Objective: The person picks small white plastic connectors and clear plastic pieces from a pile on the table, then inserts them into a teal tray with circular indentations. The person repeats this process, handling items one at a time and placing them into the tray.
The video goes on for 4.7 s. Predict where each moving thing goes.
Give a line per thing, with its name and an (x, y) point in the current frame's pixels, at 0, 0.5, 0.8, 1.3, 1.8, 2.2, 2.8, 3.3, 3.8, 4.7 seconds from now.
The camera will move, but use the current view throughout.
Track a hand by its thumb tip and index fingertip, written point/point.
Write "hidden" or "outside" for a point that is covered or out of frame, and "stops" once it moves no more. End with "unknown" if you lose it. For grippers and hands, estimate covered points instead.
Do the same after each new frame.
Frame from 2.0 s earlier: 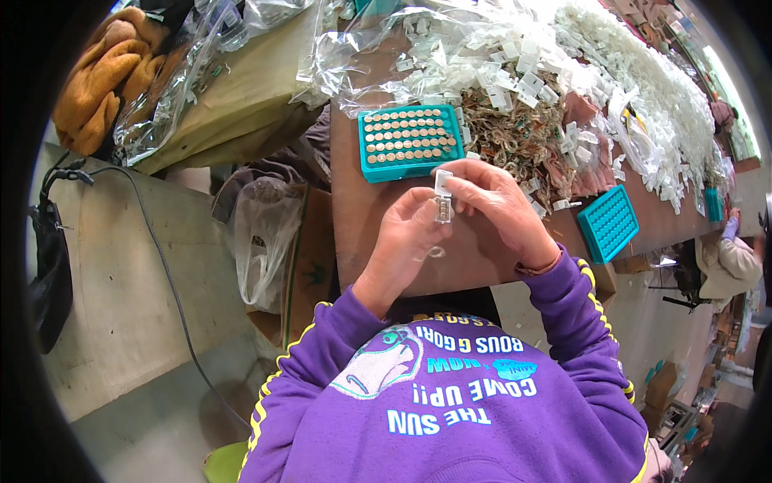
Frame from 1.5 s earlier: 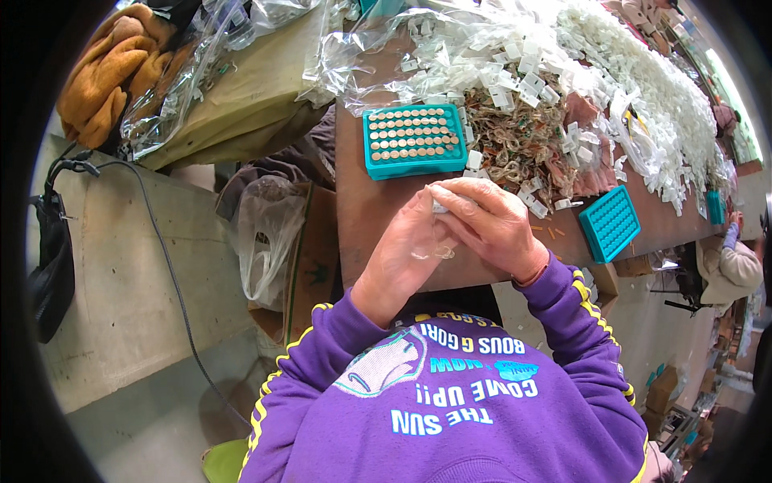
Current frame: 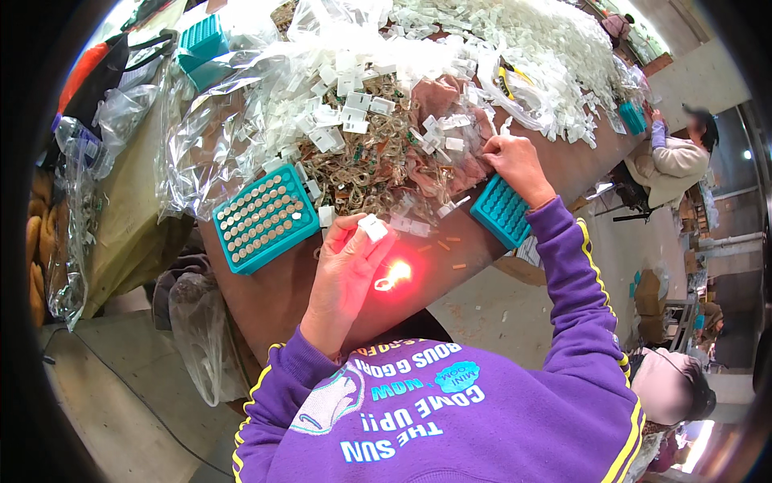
white plastic battery case with LED wire: (373, 228) (377, 229) (378, 228) (388, 235) (394, 239) (391, 237) (397, 240) (378, 232) hidden hidden
small clear plastic tab: hidden (482, 152) (463, 169) (397, 229) hidden hidden hidden hidden hidden hidden
left hand: (354, 230)/(360, 216) (360, 233)/(364, 217) (360, 229)/(372, 214) (374, 227)/(390, 214) (386, 235)/(395, 222) (377, 231)/(392, 218) (382, 236)/(397, 223) (371, 247)/(372, 219) (311, 145)/(321, 123) (296, 212)/(328, 198)
right hand: (484, 154)/(488, 151) (485, 152)/(485, 143) (472, 166)/(470, 163) (406, 229)/(393, 211) (403, 233)/(397, 221) (405, 233)/(405, 226) (408, 236)/(407, 232) (454, 237)/(458, 227) (438, 253)/(440, 248) (439, 196)/(439, 171)

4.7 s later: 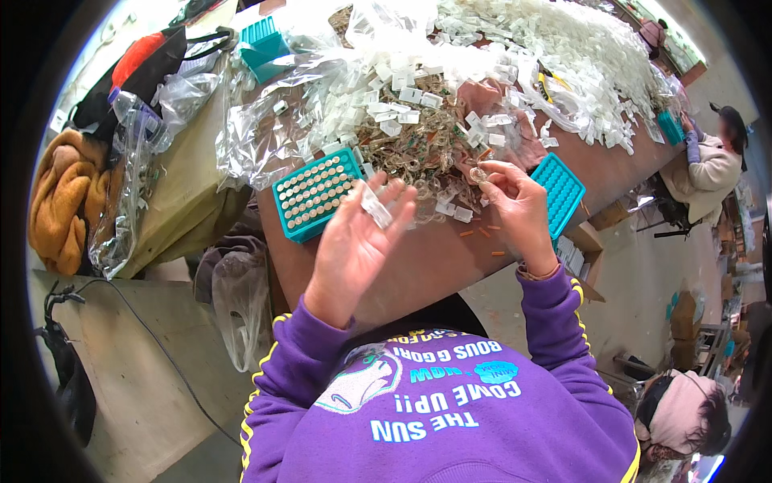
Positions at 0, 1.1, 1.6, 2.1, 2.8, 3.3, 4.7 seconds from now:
white hinged plastic case: (374, 208) (370, 233) (375, 238) (371, 239) (377, 236) (392, 249) (375, 238)
coiled LED wire with small circuit board: (479, 175) (436, 235) (417, 246) (416, 263) (405, 266) (409, 284) (407, 281)
left hand: (352, 186)/(381, 178) (397, 224)/(400, 214) (389, 234)/(392, 215) (375, 244)/(377, 228) (385, 252)/(373, 246) (395, 266)/(384, 256) (380, 249)/(369, 247)
right hand: (482, 185)/(482, 163) (424, 242)/(422, 227) (416, 235)/(420, 227) (411, 234)/(405, 233) (397, 247)/(392, 247) (403, 267)/(405, 264) (400, 263)/(399, 260)

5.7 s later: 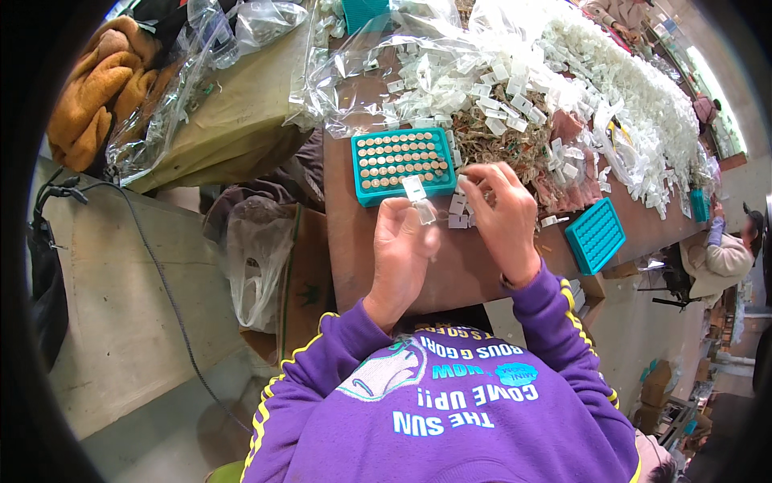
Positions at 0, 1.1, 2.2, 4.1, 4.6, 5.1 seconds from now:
white hinged plastic case: (419, 200) (421, 201) (433, 205) (431, 210) (449, 225) (451, 232)
coiled LED wire with small circuit board: (432, 251) (430, 250) (429, 262) (426, 265) (422, 273) (438, 272)
small stack of button batteries: hidden (429, 137) (434, 214) (433, 222) (448, 232) hidden
left hand: (410, 208)/(414, 205) (414, 209)/(419, 204) (424, 214)/(428, 206) (420, 215)/(425, 212) (430, 217)/(451, 207) (435, 226)/(458, 215)
right hand: (465, 188)/(470, 178) (436, 133)/(431, 133) (446, 214)/(440, 205) (445, 220)/(440, 199) (449, 219)/(451, 205) (456, 244)/(452, 223)

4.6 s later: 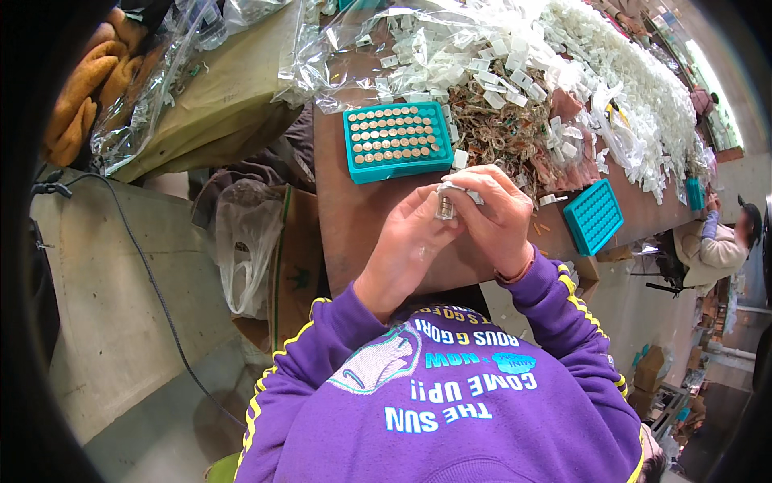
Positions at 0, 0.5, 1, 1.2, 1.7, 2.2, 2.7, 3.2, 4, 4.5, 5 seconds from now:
white hinged plastic case: (446, 202) (449, 209) (456, 215) (464, 216) (467, 216) (474, 198) (475, 201) (482, 204) (492, 209) (488, 208) (486, 212)
coiled LED wire with small circuit board: (419, 252) (435, 250) (450, 252) (453, 253) (461, 245) (469, 238) (475, 240) (475, 240) hidden hidden hidden
small clear plastic tab: hidden hidden hidden hidden hidden hidden (578, 173) (553, 176) (501, 207) hidden hidden
left hand: (426, 193)/(448, 184) (433, 202)/(456, 191) (449, 216)/(457, 207) (453, 215)/(458, 208) (451, 209)/(468, 206) (459, 195)/(468, 183) (459, 200)/(467, 188) (468, 203)/(476, 191) (482, 204)/(492, 194) stops
right hand: (447, 196)/(448, 180) (454, 221)/(450, 199) (462, 226)/(459, 206) (464, 227)/(460, 204) (465, 222)/(468, 205) (576, 188)/(579, 181) (580, 172)/(583, 171) (562, 179)/(561, 176) (508, 210)/(487, 175) (505, 207)/(507, 198) (500, 210)/(503, 206)

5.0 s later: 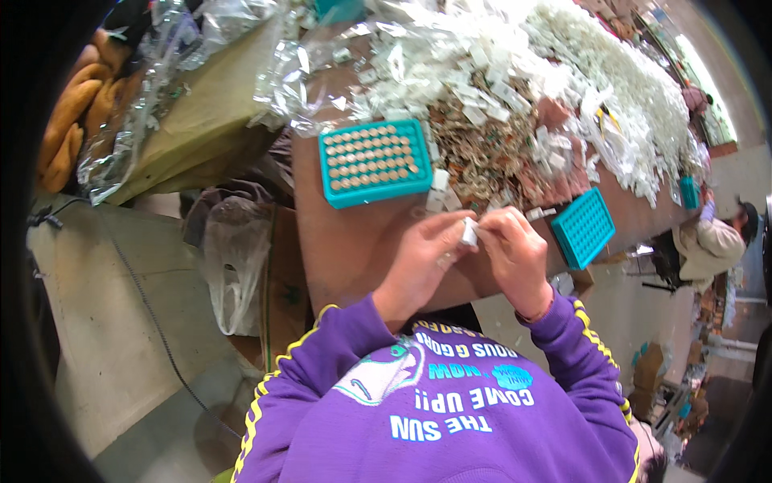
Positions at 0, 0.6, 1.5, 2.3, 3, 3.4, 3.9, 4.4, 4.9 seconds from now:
white hinged plastic case: (469, 232) (448, 151) hidden hidden hidden hidden hidden hidden hidden
white hinged plastic case: hidden hidden (433, 198) (406, 230) (400, 228) (420, 222) (428, 231) (420, 229) (432, 228)
coiled LED wire with small circuit board: hidden hidden hidden (465, 227) (467, 240) (463, 253) (458, 256) (464, 247) (456, 259)
left hand: (460, 226)/(472, 215) (444, 177)/(445, 139) (435, 203)/(424, 195) (395, 217)/(397, 196) (415, 228)/(394, 212) (414, 239)/(408, 218) (425, 237)/(419, 227) (415, 237)/(408, 228) (425, 234)/(419, 221)
right hand: (484, 229)/(486, 226) (504, 244)/(511, 234) (499, 253)/(502, 248) (471, 223)/(466, 216) (478, 222)/(477, 211) (470, 235)/(466, 227) (461, 237)/(456, 231) (470, 231)/(461, 227) (467, 238)/(456, 231)

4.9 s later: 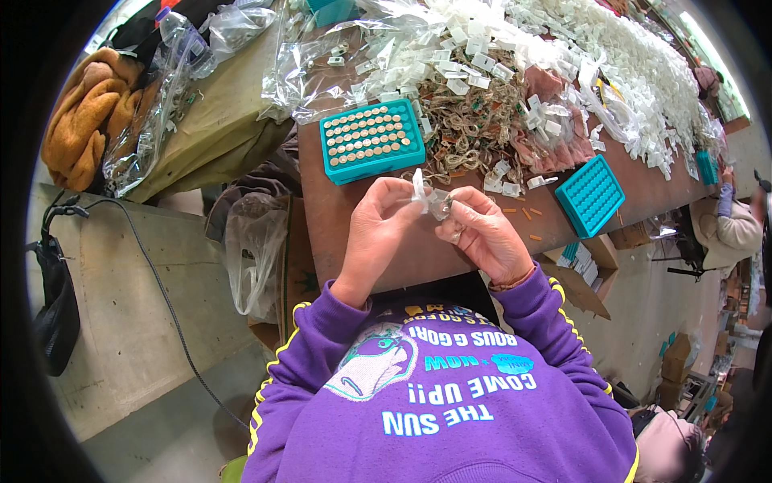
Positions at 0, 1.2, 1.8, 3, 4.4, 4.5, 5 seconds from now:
white hinged plastic case: (427, 197) (447, 212) (417, 194) (419, 199) (391, 174) stops
coiled LED wire with small circuit board: (452, 226) (448, 262) (445, 233) (437, 231) (406, 221) stops
left hand: (421, 204)/(415, 192) (442, 230)/(436, 222) (420, 208)/(408, 206) (416, 214)/(409, 211) (379, 185)/(385, 181) stops
right hand: (462, 204)/(450, 198) (447, 224)/(428, 222) (449, 242)/(456, 237) (436, 236)/(438, 230) (400, 112)/(396, 109) (398, 112)/(392, 108) (393, 115)/(392, 111)

